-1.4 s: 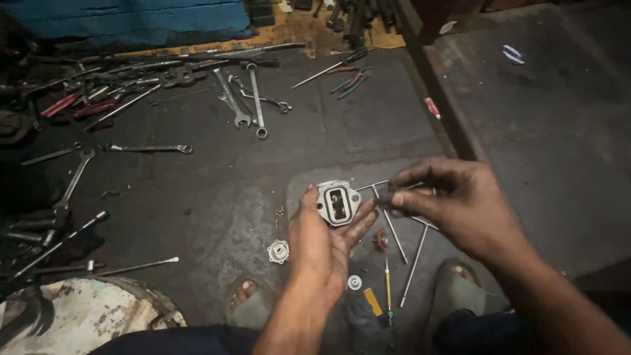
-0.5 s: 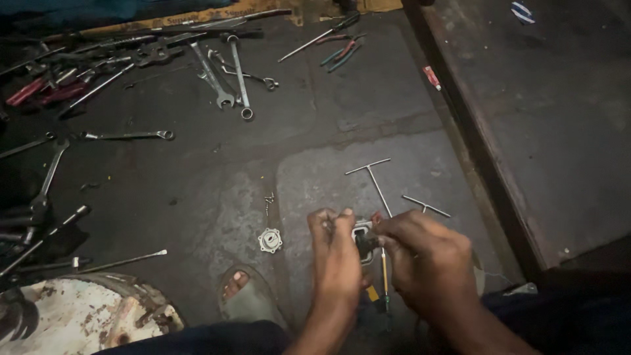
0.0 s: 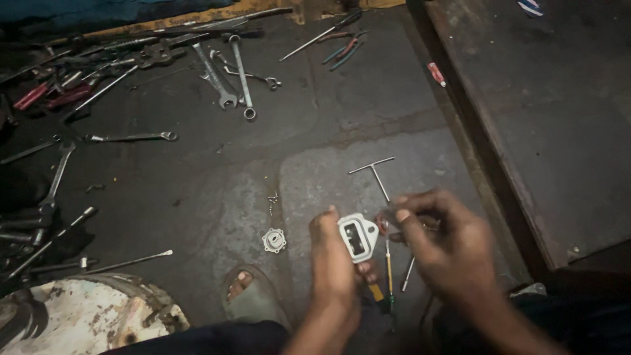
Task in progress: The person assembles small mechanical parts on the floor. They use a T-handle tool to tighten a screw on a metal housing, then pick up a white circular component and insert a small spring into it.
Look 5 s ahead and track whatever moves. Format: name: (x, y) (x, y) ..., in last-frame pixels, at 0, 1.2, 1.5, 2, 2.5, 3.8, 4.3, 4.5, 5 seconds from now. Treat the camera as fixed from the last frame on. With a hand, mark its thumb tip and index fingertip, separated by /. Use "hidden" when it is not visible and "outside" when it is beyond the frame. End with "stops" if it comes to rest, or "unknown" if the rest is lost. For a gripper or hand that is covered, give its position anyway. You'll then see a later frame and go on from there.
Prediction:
silver metal pump housing: (357, 238) (350, 246) (347, 239) (355, 234) (364, 246) (356, 235) (360, 236) (359, 232) (379, 232)
small dark piece of sandpaper: (390, 216) (365, 231) (360, 234) (383, 217) (373, 246) hidden hidden (374, 254) (409, 229)
left hand: (329, 212)/(356, 222) (327, 221)/(340, 224) (320, 218)/(332, 214) (326, 205)/(337, 211) (341, 220)/(342, 220) (321, 212)/(332, 214) (323, 216)/(334, 214) (328, 214)/(326, 204) (333, 216)/(367, 217)
right hand: (400, 213)/(401, 207) (360, 226)/(350, 241) (361, 241)/(351, 242) (389, 222)/(382, 201) (378, 244)/(379, 230) (387, 295)/(361, 256) (387, 286)/(368, 259) (382, 264)/(383, 247) (419, 237)/(419, 219)

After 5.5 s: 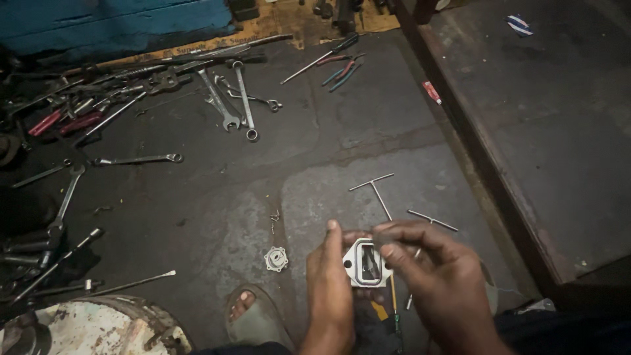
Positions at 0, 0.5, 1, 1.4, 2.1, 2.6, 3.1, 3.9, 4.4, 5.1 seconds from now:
silver metal pump housing: (367, 263) (356, 252) (357, 261) (356, 263) (372, 265) (355, 245) (346, 240) (356, 247) (360, 247) (363, 266)
small dark piece of sandpaper: (382, 242) (366, 259) (365, 262) (364, 259) (369, 261) (372, 262) (393, 240) (388, 246) (385, 250) (373, 262)
left hand: (329, 222)/(365, 233) (322, 224)/(346, 230) (328, 237)/(347, 242) (329, 244)/(346, 243) (349, 244)/(364, 251) (324, 228)/(344, 229) (315, 218)/(335, 214) (323, 225)/(344, 224) (327, 220)/(348, 220) (342, 230)/(357, 233)
right hand: (386, 251)/(383, 238) (381, 267)/(382, 261) (374, 258)/(358, 234) (372, 255)/(354, 237) (380, 239)/(365, 239) (377, 263)/(373, 259) (402, 250)/(392, 223) (366, 295)/(366, 281) (393, 259)/(387, 241) (379, 262)/(359, 234)

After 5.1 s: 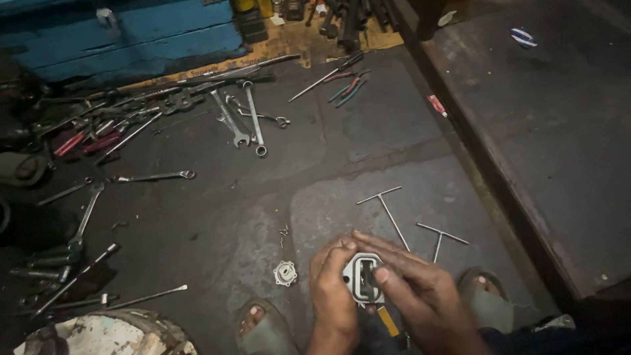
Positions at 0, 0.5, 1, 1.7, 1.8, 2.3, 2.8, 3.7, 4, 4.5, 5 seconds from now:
silver metal pump housing: (365, 279) (386, 289) (385, 297) (381, 269) (366, 260) (362, 254) (308, 233) (312, 272) (314, 277) (317, 282) (314, 282)
left hand: (343, 243)/(358, 246) (356, 246)/(362, 255) (363, 239)/(380, 264) (346, 231)/(378, 249) (326, 228)/(361, 237) (326, 244)/(348, 242) (267, 212)/(310, 218) (331, 275)/(307, 269) (310, 294)/(294, 287) (320, 286)/(312, 274) (315, 285)/(297, 271)
right hand: (379, 275)/(360, 248) (394, 247)/(387, 237) (396, 283)/(381, 243) (406, 246)/(397, 225) (408, 250)/(407, 225) (375, 296)/(358, 272) (415, 242)/(410, 230) (446, 226)/(432, 218) (423, 258)/(421, 254) (407, 286)/(411, 288) (407, 288)/(403, 291)

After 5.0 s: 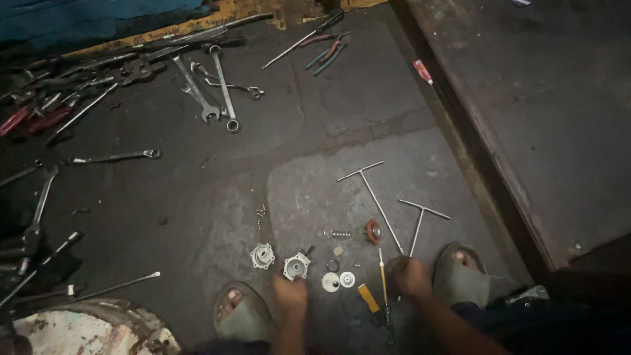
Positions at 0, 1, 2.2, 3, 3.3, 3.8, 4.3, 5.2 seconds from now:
silver metal pump housing: (297, 266) (290, 277) stops
white round plastic valve cup: (330, 282) (334, 282) (337, 257) (363, 284) (356, 273) (360, 268) (361, 279) (359, 295)
small dark piece of sandpaper: hidden hidden (404, 263) (358, 304) (414, 253) (371, 310) (377, 287) (374, 311)
left hand: (298, 269)/(279, 256) (336, 292)/(330, 276) (307, 233)/(348, 239) (346, 288)/(364, 271) (319, 246)/(367, 256) (333, 243)/(365, 250) (345, 261)/(362, 253) (351, 264)/(367, 285)
right hand: (392, 268)/(388, 271) (391, 272)/(387, 268) (421, 281)/(409, 260) (380, 310)/(370, 316) (436, 264)/(428, 262) (417, 320)/(386, 304) (383, 296)/(388, 267) (400, 343)/(378, 310)

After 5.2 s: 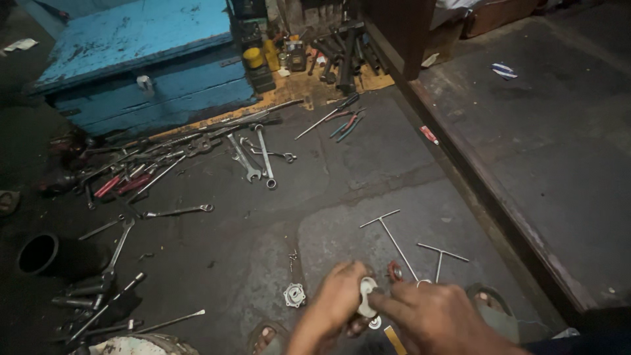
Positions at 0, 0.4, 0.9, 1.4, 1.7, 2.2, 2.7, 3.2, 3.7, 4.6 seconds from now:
white round plastic valve cup: (368, 296) (367, 274) (370, 288) (365, 291) (370, 290) (374, 290) (379, 292) (374, 286) (371, 281) (382, 265)
small dark piece of sandpaper: (376, 298) (371, 287) (377, 295) (416, 267) (383, 283) (384, 294) (381, 286) (391, 272) (370, 282) hidden
left hand: (359, 267)/(373, 285) (354, 270)/(362, 265) (353, 252)/(370, 263) (365, 266)/(375, 296) (367, 268)/(377, 292) (358, 262)/(376, 278) (359, 261)/(375, 269) (354, 263)/(365, 258) (352, 260)/(366, 256) (375, 271)/(372, 252)
right hand: (397, 323)/(378, 295) (411, 299)/(379, 289) (400, 308)/(381, 291) (418, 262)/(412, 247) (394, 291)/(385, 275) (398, 319)/(384, 295) (392, 298)/(385, 282) (399, 274)/(396, 278) (383, 303)/(371, 285) (390, 296)/(385, 285)

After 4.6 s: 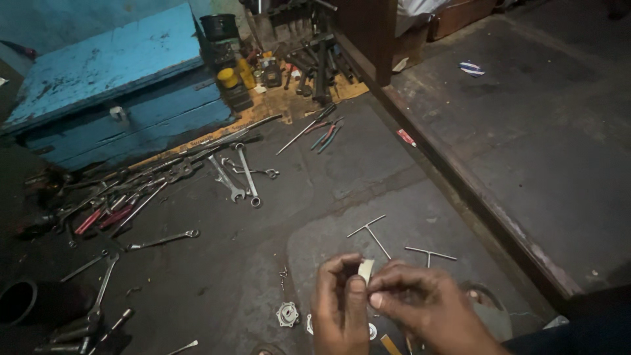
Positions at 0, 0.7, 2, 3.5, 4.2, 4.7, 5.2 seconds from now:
white round plastic valve cup: (365, 273) (375, 278) (386, 307) (365, 288) (375, 295) (368, 289) (367, 279)
small dark piece of sandpaper: hidden hidden (374, 292) hidden (380, 280) (366, 278) (376, 270)
left hand: (358, 280)/(354, 261) (398, 304)/(359, 253) (393, 334)/(387, 286) (363, 310)/(361, 302) (364, 308)/(365, 303) (361, 295)/(363, 291) (360, 294)/(359, 291)
right hand: (374, 304)/(369, 293) (402, 274)/(379, 272) (396, 295)/(381, 286) (396, 318)/(370, 303) (383, 281)/(377, 280) (385, 281)/(367, 272) (383, 273)/(374, 261)

